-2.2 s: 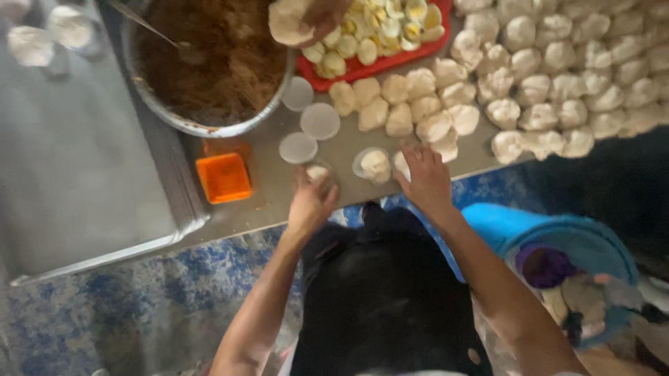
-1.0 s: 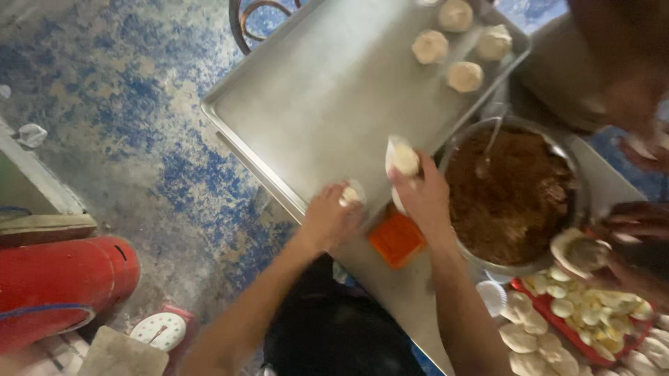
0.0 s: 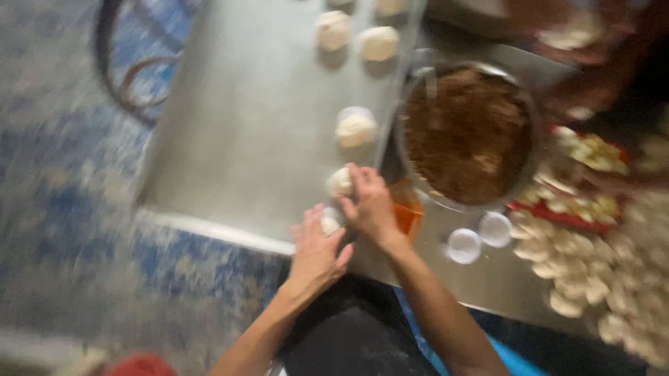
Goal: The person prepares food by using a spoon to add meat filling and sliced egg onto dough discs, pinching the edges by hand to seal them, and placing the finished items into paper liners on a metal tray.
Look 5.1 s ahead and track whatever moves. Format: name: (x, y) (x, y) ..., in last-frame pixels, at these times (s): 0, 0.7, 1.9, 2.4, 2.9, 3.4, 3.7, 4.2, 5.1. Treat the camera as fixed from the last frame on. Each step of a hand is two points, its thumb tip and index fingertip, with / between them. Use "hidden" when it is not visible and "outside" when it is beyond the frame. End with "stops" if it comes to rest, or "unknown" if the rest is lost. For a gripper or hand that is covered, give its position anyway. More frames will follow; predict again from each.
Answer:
filled bun in paper liner: (330, 222) (325, 262) stops
filled bun in paper liner: (341, 183) (485, 289) stops
dough piece: hidden hidden outside outside (560, 364) (547, 366) outside outside outside
left hand: (351, 247)/(344, 226) (491, 185)/(503, 177) outside (566, 329)/(598, 297) (558, 286)/(569, 253) outside/(542, 349) outside outside outside
right hand: (337, 196)/(352, 162) (453, 325)/(461, 309) (560, 367)/(538, 363) outside (597, 366)/(657, 313) outside/(559, 365) (600, 343)/(592, 328) (595, 352)/(590, 334) (594, 353)/(596, 336)

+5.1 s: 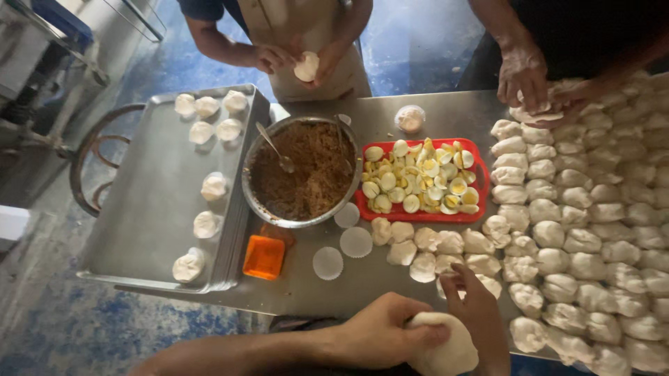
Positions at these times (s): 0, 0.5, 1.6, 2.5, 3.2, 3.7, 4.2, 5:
dough piece: (444, 343) (441, 336) (259, 221) (273, 292) (284, 281) (267, 262) (285, 261) (303, 260)
metal spoon: (340, 141) (340, 141) hidden (371, 165) (358, 141) (358, 180) (326, 179) (318, 204)
left hand: (441, 333)/(443, 338) (433, 351)/(448, 329) (259, 220)/(268, 213) (267, 283)/(285, 280) (281, 277)/(293, 275) (266, 273)/(278, 261) (264, 286)/(291, 265) (300, 257)/(305, 254)
right hand: (445, 278)/(455, 265) (432, 272)/(445, 255) (363, 246)/(371, 225) (367, 138)/(375, 133) (358, 143)/(364, 137) (372, 176)/(382, 170) (334, 231)/(333, 227) (335, 244)/(329, 237)

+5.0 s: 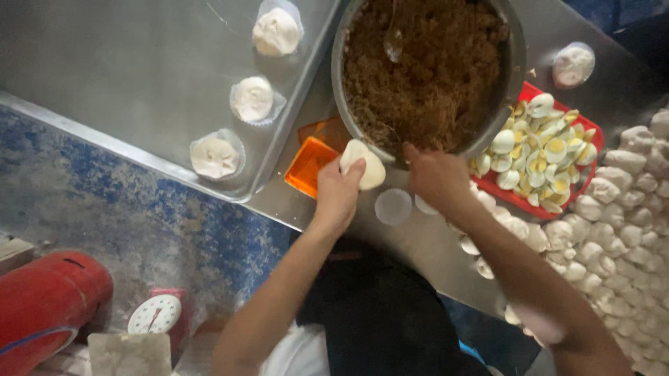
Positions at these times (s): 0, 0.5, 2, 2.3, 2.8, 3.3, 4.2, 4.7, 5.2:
dough piece: (363, 164) (369, 164) (392, 145) (388, 146) (375, 144) (401, 190) (410, 216) (403, 229) (418, 223)
metal spoon: (450, 118) (421, 133) (440, 141) (439, 127) (440, 135) stops
boiled egg slice: hidden hidden hidden hidden hidden (535, 174) (508, 260) (516, 251) (516, 251)
left hand: (362, 161)/(365, 153) (364, 154)/(374, 153) (396, 137)/(399, 124) (393, 138)/(395, 126) (374, 143)/(379, 125) (406, 197)/(410, 175) (416, 220)/(418, 208) (408, 235)/(413, 222) (425, 229)/(429, 216)
right hand: (416, 165)/(406, 145) (448, 156)/(441, 142) (456, 190)/(460, 164) (458, 184)/(462, 158) (493, 180)/(502, 158) (501, 161)/(506, 175) (429, 232)/(433, 220) (436, 235)/(445, 224) (435, 236)/(434, 226)

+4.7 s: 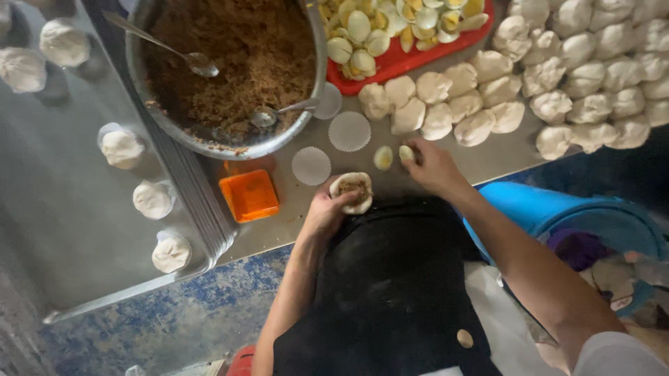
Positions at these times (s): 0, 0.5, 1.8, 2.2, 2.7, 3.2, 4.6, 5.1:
dough piece: (352, 192) (365, 174) (357, 177) (348, 172) (345, 161) (353, 170) (361, 199) (351, 167)
boiled egg piece: (407, 156) (398, 166) (380, 160) (350, 161) (346, 155) (355, 161) hidden hidden
left hand: (357, 194)/(359, 178) (371, 175)/(372, 158) (363, 182)/(361, 155) (355, 178)/(351, 151) (351, 168)/(343, 144) (358, 180)/(354, 150) (370, 211)/(377, 177) (352, 178)/(346, 150)
right hand: (402, 162)/(406, 145) (394, 167)/(391, 158) (384, 168)/(382, 153) (373, 166)/(371, 158) (368, 180)/(369, 158) (378, 174)/(385, 162) (369, 201)/(372, 185) (364, 181)/(368, 160)

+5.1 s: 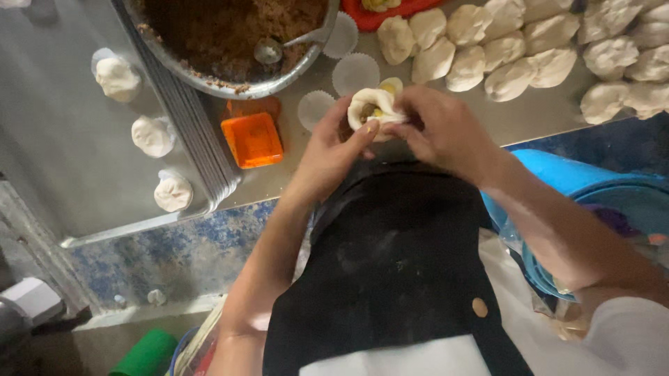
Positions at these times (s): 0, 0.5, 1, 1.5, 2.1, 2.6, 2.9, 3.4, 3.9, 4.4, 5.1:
dough piece: (374, 112) (379, 111) (374, 110) (347, 144) (379, 122) (379, 131) (383, 160) (351, 152) (343, 165) (473, 118) (466, 126)
white paper liner: (316, 111) (316, 111) (316, 111) (316, 111) (316, 111) (316, 111) (316, 111) (316, 111) (325, 142) (354, 125) hidden
dough piece: (552, 67) (552, 67) (552, 67) (552, 67) (552, 67) (552, 67) (552, 67) (552, 67) (552, 67) (552, 67) (353, 159)
left hand: (375, 125)/(371, 92) (371, 121)/(360, 94) (342, 136)/(318, 83) (325, 148)/(349, 109) (370, 114)/(382, 93) (370, 125)/(386, 101) (382, 161)/(386, 136) (328, 160)/(324, 145) (304, 140)/(335, 131) (345, 125)/(324, 108) (291, 95)/(336, 52)
right hand: (389, 130)/(396, 104) (388, 127)/(393, 108) (385, 129)/(394, 103) (378, 146)/(377, 121) (406, 130)/(410, 110) (399, 138)/(403, 115) (394, 164)/(393, 151) (359, 167)/(337, 142) (346, 176)/(327, 156) (478, 111)/(503, 83) (363, 167)/(355, 139)

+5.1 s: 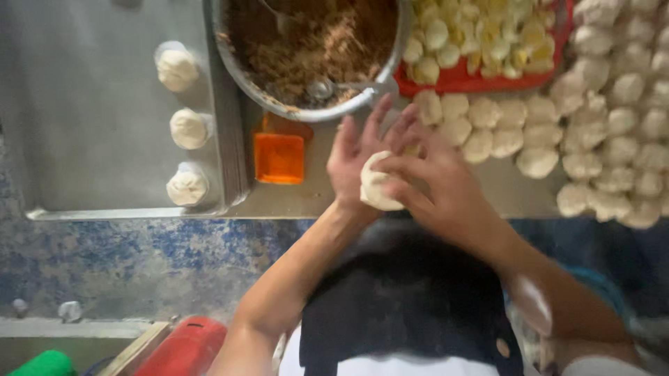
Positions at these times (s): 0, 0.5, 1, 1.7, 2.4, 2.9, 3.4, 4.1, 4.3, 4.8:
metal spoon: (339, 88) (339, 88) (339, 88) (301, 95) (325, 101) (298, 79) (303, 100) (312, 92) (325, 85) (318, 82)
dough piece: (380, 181) (338, 174) (332, 229) (308, 167) (298, 142) (282, 73) (241, 141) (255, 95) (257, 101) (268, 106)
left hand: (344, 113)/(395, 91) (305, 149)/(337, 62) (328, 232)/(345, 219) (300, 161)/(308, 154) (298, 146)/(298, 132) (264, 75)/(276, 59) (243, 138)/(238, 127) (236, 93)/(252, 76) (244, 91)/(253, 80) (258, 103)/(265, 87)
right hand: (389, 189)/(384, 164) (322, 153)/(337, 58) (343, 219)/(337, 202) (323, 88)/(331, 86) (350, 100)/(350, 96) (340, 106)/(327, 87) (321, 104)/(313, 96) (349, 131)/(337, 105) (358, 116)/(352, 97) (367, 89)/(363, 65)

